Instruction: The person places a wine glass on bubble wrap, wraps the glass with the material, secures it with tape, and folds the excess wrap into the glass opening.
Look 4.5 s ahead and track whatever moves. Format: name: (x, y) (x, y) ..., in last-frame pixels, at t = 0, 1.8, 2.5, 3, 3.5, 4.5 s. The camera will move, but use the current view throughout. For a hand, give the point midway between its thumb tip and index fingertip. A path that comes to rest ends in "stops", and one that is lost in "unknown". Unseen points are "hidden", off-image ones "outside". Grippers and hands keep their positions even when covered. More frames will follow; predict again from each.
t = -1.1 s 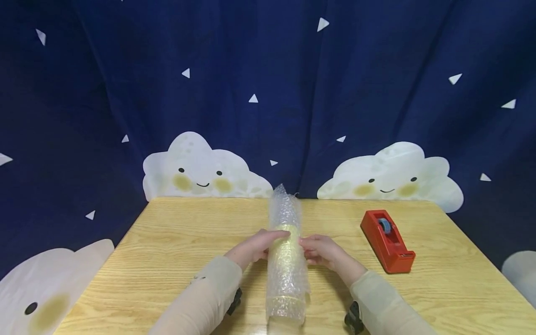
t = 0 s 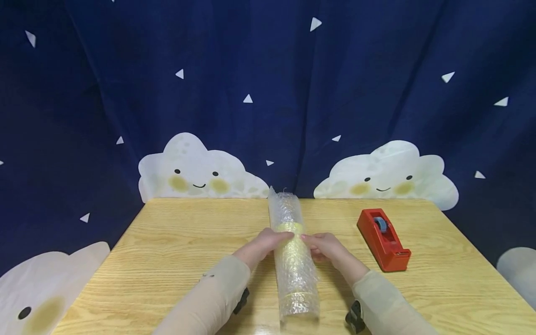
strip of clear tape: hidden (389, 237) (388, 217) (396, 229) (398, 248) (401, 254)
right hand: (304, 239) (394, 243) (392, 219) (405, 239) (408, 259) (405, 260)

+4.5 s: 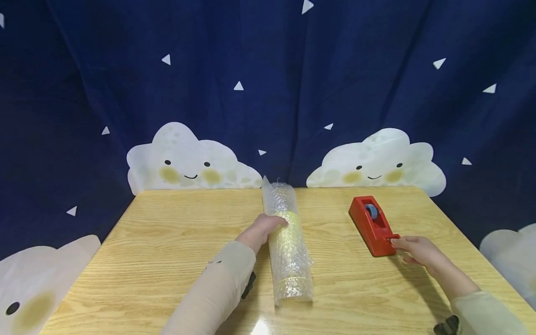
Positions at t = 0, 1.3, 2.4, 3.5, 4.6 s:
strip of clear tape: (390, 239) (394, 242) (298, 209) (286, 214) (287, 217)
right hand: (394, 245) (397, 252) (301, 208) (289, 212) (292, 213)

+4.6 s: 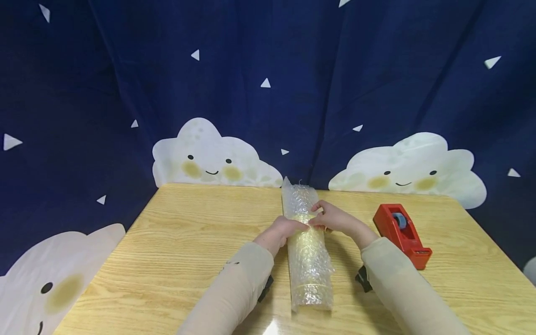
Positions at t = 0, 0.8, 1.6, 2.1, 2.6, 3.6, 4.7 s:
right hand: (313, 217) (314, 218) (317, 218) (317, 226) (315, 229) stops

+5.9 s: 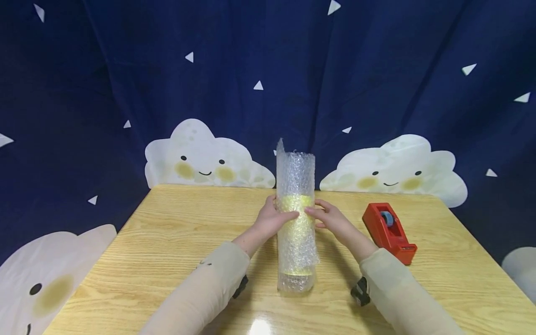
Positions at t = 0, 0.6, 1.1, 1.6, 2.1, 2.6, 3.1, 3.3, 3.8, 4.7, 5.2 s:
yellow glass in bubble wrap: (296, 223) (298, 214) (298, 203) (299, 202) (299, 202) (300, 204) (301, 207) (301, 207) (300, 210) stops
left hand: (289, 202) (291, 199) (289, 199) (290, 203) (288, 201) (293, 203) (295, 206) (295, 206) (296, 206) (291, 191) (288, 192)
right hand: (310, 204) (311, 201) (310, 200) (308, 205) (309, 203) (309, 203) (315, 194) (318, 189) (313, 191) (314, 194) (315, 189)

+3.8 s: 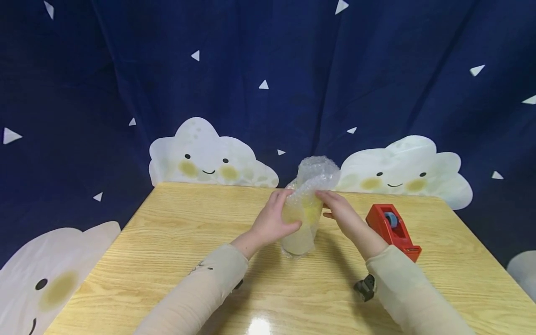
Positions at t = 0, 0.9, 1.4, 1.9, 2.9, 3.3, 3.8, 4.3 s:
left hand: (300, 206) (295, 191) (292, 192) (293, 193) (298, 187) (297, 190) (295, 192) (295, 195)

